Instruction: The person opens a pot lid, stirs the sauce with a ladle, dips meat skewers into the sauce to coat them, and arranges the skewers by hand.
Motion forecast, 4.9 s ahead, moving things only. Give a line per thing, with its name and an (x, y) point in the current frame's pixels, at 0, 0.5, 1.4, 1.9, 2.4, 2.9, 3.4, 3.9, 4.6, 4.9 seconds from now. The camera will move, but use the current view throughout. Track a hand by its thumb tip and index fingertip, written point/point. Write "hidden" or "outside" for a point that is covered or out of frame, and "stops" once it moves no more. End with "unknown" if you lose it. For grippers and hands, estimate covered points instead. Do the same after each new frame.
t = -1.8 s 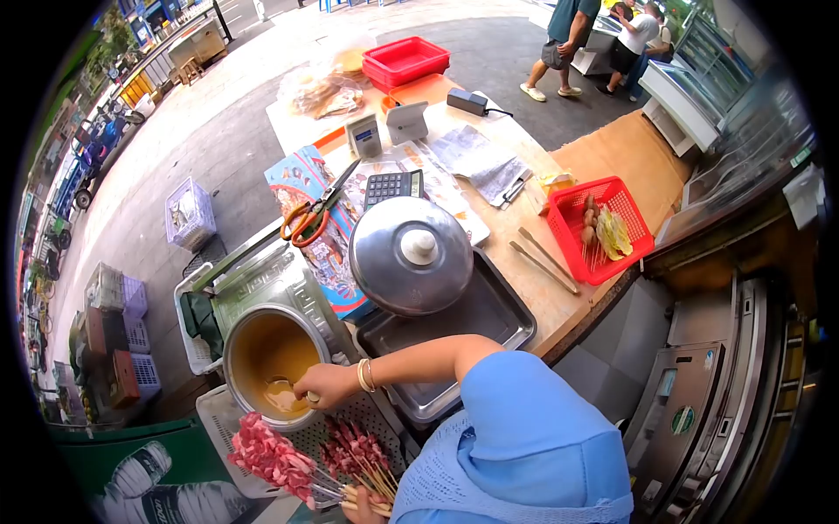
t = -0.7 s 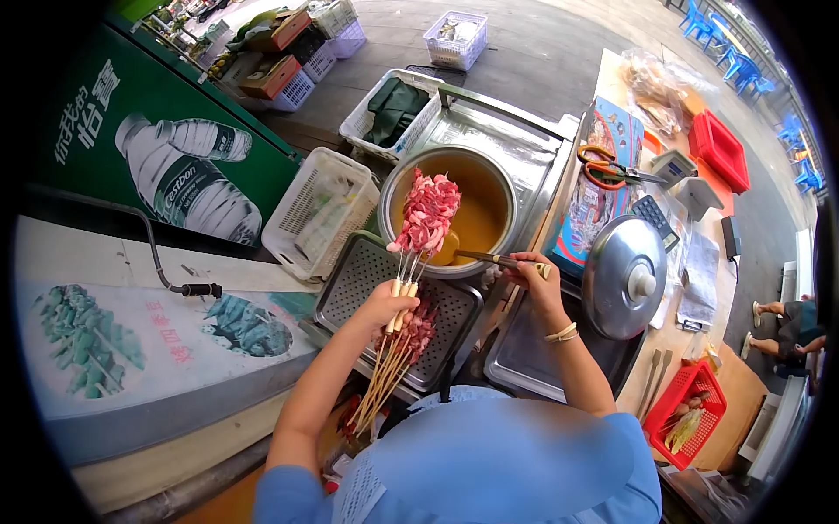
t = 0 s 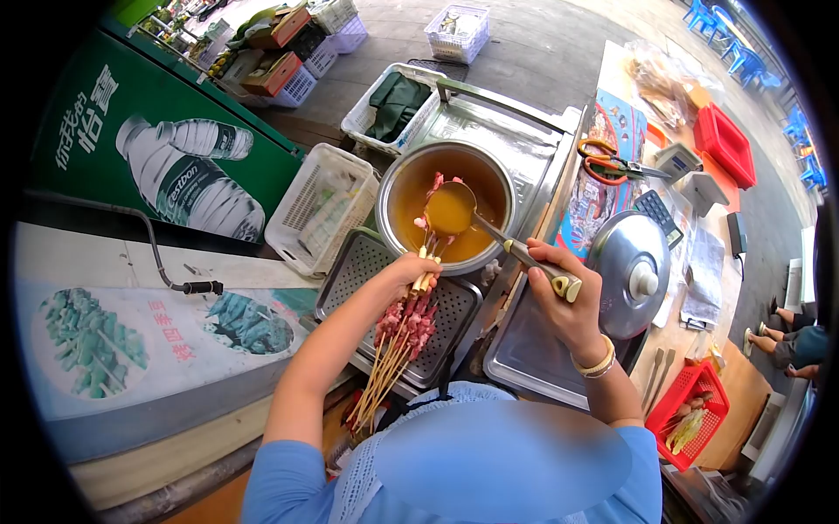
metal ladle with cream handle: (501, 237) (503, 242) (504, 245) (487, 210) (495, 214) (486, 247) (514, 228) (503, 230) (476, 247) (506, 238)
bunch of metal meat skewers with wooden handles: (433, 233) (421, 223) (414, 225) (424, 230) (417, 226) (410, 217) (423, 221) (416, 210) stops
left hand: (439, 267)/(436, 270) (424, 263)/(422, 264) (413, 256)/(420, 257) (427, 252)/(433, 255) (418, 261)/(423, 262) (407, 272)/(404, 268) (400, 268)/(396, 257) (374, 258)/(375, 244) (365, 229)/(367, 218) (383, 220)/(383, 208)
right hand: (532, 273)/(536, 254) (512, 275)/(514, 259) (556, 248)/(547, 242) (503, 237)/(506, 219) (502, 230)/(503, 219) (515, 248)/(510, 243) (549, 260)/(553, 243) (504, 253)/(508, 241) (510, 247)/(504, 244) (558, 246)/(550, 240)

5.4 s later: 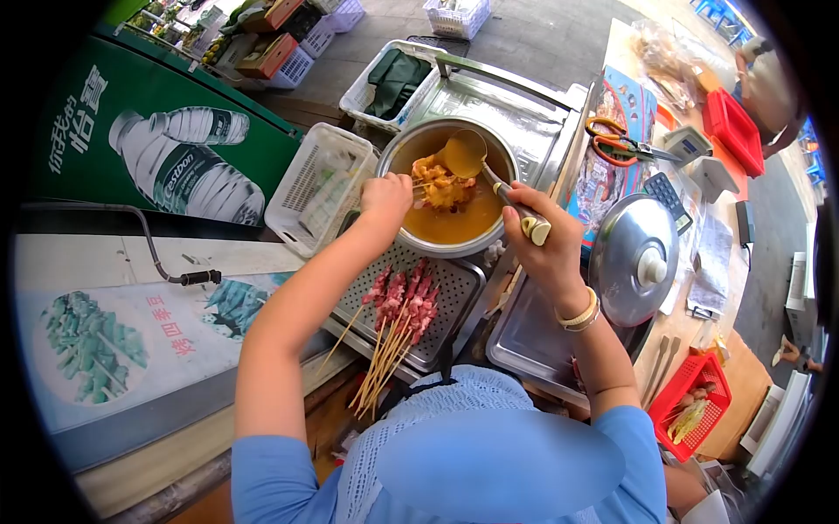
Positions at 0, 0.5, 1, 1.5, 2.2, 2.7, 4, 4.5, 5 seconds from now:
metal ladle with cream handle: (497, 185) (498, 200) (473, 204) (523, 221) (502, 201) (515, 233) (485, 229) stops
bunch of metal meat skewers with wooden handles: (430, 187) (419, 186) (396, 175) (401, 191) (403, 191) (411, 188) (414, 182) (402, 208) (392, 232)
left hand: (392, 197)/(392, 184) (368, 199)/(372, 189) (332, 207)/(337, 191) (340, 220)/(346, 203) (346, 225)/(346, 210) (391, 240)/(389, 235) (385, 231)/(384, 226) (367, 255)/(368, 246) (364, 275)/(362, 269)
right hand: (510, 213)/(516, 195) (500, 229)/(503, 216) (492, 216)/(488, 209) (575, 222)/(565, 218) (505, 229)/(507, 217) (566, 239)/(557, 233) (510, 271)/(519, 250) (480, 377)/(480, 364) (445, 422)/(446, 410)

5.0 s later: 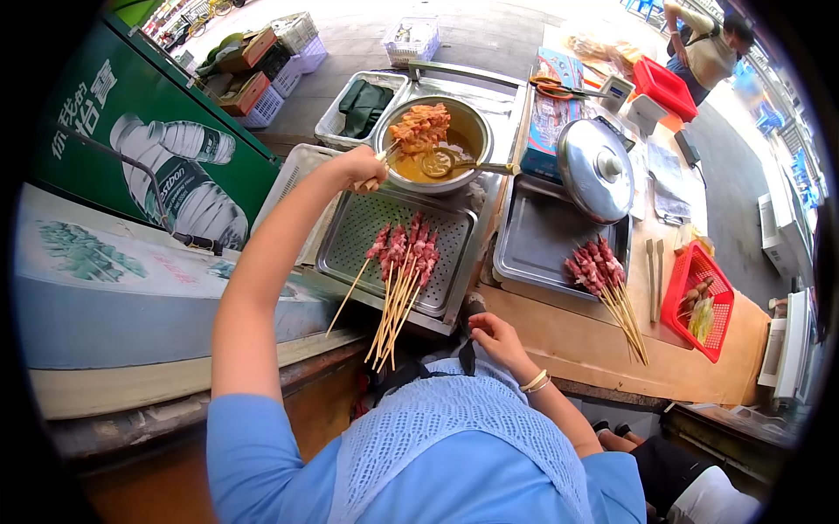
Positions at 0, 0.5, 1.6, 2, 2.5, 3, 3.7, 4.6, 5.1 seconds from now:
bunch of metal meat skewers with wooden handles: (406, 138) (403, 144) (415, 135) (405, 145) (340, 223) (358, 243) (361, 255) (342, 257) (342, 257)
large bunch of bamboo meat skewers: (402, 280) (401, 278) (429, 271) (465, 270) (473, 284) (471, 290) (437, 290) (431, 227) (432, 238)
left hand: (383, 178)/(380, 176) (385, 190)/(384, 187) (409, 181)/(405, 181) (402, 197)/(397, 194) (350, 291)/(338, 277) (356, 295)/(347, 284) (371, 303)/(346, 279) (375, 296)/(394, 293) (383, 290)/(406, 288)
right hand: (474, 332)/(471, 321) (379, 334)/(346, 325) (410, 301)/(397, 297) (452, 308)/(442, 296) (450, 314)/(441, 301) (444, 323)/(436, 312) (411, 336)/(399, 325) (391, 210)/(405, 212) (394, 204)/(407, 207)

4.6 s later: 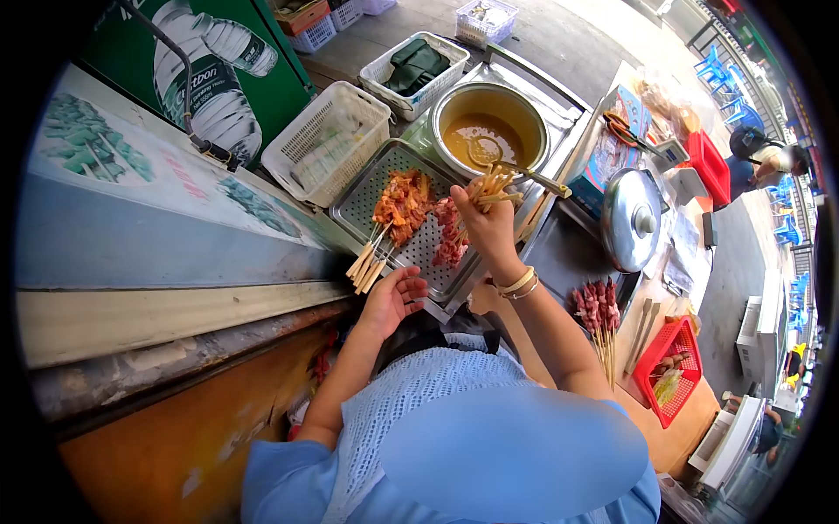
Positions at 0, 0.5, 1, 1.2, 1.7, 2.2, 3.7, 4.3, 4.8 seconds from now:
metal ladle with cream handle: (519, 170) (519, 170) (519, 170) (519, 170) (519, 170) (522, 163) (516, 137) (537, 150) (503, 141)
large bunch of bamboo meat skewers: (468, 216) (464, 226) (467, 224) (441, 196) (441, 226) (425, 206) (414, 173) (439, 163) (453, 160)
left hand: (398, 270)/(417, 273) (410, 267)/(432, 272) (473, 248)/(483, 249) (459, 238)/(455, 230) (455, 315)/(453, 299) (465, 300)/(458, 307) (443, 247)/(438, 263) (453, 234)/(446, 257) (468, 229)/(459, 252)
right hand: (455, 194)/(467, 201) (461, 189)/(472, 196) (434, 335)/(441, 332) (470, 319)/(453, 301) (510, 282)/(515, 266) (542, 166)/(541, 167) (518, 146)/(523, 143) (551, 155)/(556, 155) (511, 160)/(513, 151)

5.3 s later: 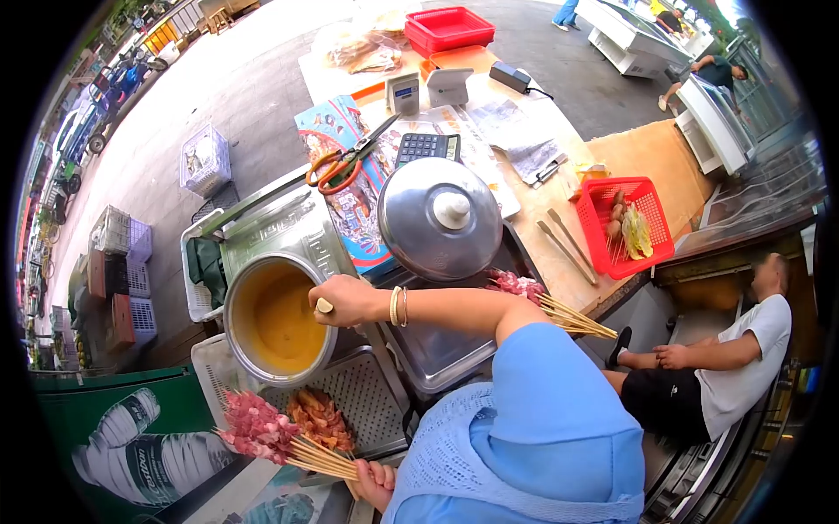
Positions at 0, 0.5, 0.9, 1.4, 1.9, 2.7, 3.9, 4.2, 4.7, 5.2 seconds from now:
metal ladle with cream handle: (317, 309) (281, 331) (310, 332) (288, 319) (291, 322) (310, 330) (293, 311) (307, 328) (273, 324) (315, 299)
large bunch of bamboo meat skewers: (286, 441) (288, 407) (281, 370) (285, 363) (285, 361) (274, 365) (268, 360) (266, 361) (277, 363) (283, 356)
left hand: (351, 462)/(364, 467) (337, 438)/(340, 448) (295, 395)/(311, 396) (303, 375)/(309, 377) (312, 377)/(314, 379) (295, 376)/(299, 386) (291, 380)/(297, 383) (292, 381)/(293, 386) (301, 376)/(301, 380) (300, 390)/(300, 392)
right hand: (321, 317)/(323, 311) (299, 332)/(293, 324) (333, 305)/(331, 306) (328, 298)/(326, 290) (319, 332)/(312, 321) (333, 302)/(332, 303) (304, 313)/(301, 305) (322, 310)/(321, 309) (303, 315)/(300, 303) (322, 324)/(318, 309)

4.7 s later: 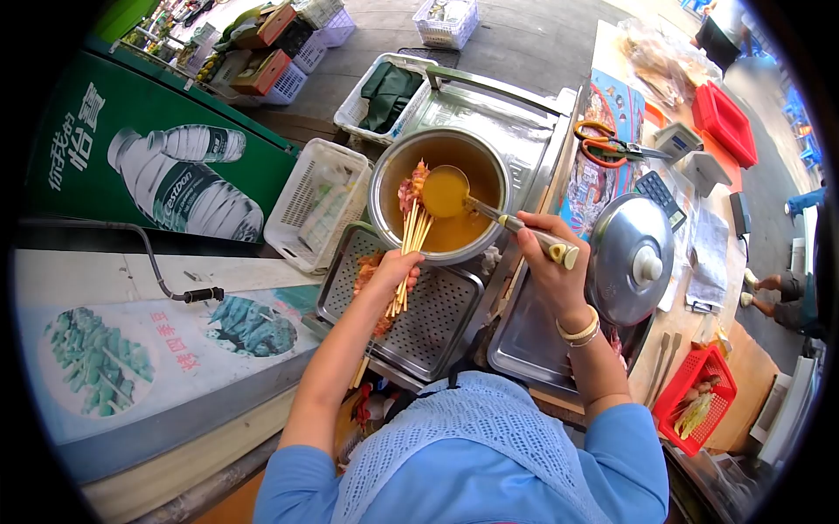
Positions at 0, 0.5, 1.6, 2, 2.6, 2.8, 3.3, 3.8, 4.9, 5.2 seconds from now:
metal ladle with cream handle: (496, 216) (561, 237) (514, 235) (505, 212) (491, 215) (497, 238) (469, 292) stops
large bunch of bamboo meat skewers: (413, 228) (421, 227) (402, 198) (401, 202) (403, 210) (395, 207) (395, 208) (402, 207) (424, 230) (424, 231)
small bunch of bamboo meat skewers: hidden hidden hidden hidden hidden hidden (473, 200) (464, 223) (461, 218) (452, 221)
left hand: (421, 256)/(418, 260) (407, 265)/(404, 266) (362, 235)/(359, 226) (368, 229)/(367, 220) (359, 231)/(364, 217) (348, 232)/(351, 218) (354, 240)/(352, 230) (379, 251)/(371, 247) (438, 238)/(437, 254) (444, 251)/(442, 257)
right hand: (521, 234)/(524, 221) (504, 247)/(514, 234) (545, 226)/(540, 226) (504, 227)/(513, 214) (474, 227)/(481, 216) (486, 249)/(495, 234) (487, 257)/(476, 226) (480, 248)/(487, 255) (455, 244)/(459, 229) (445, 233)/(442, 231)

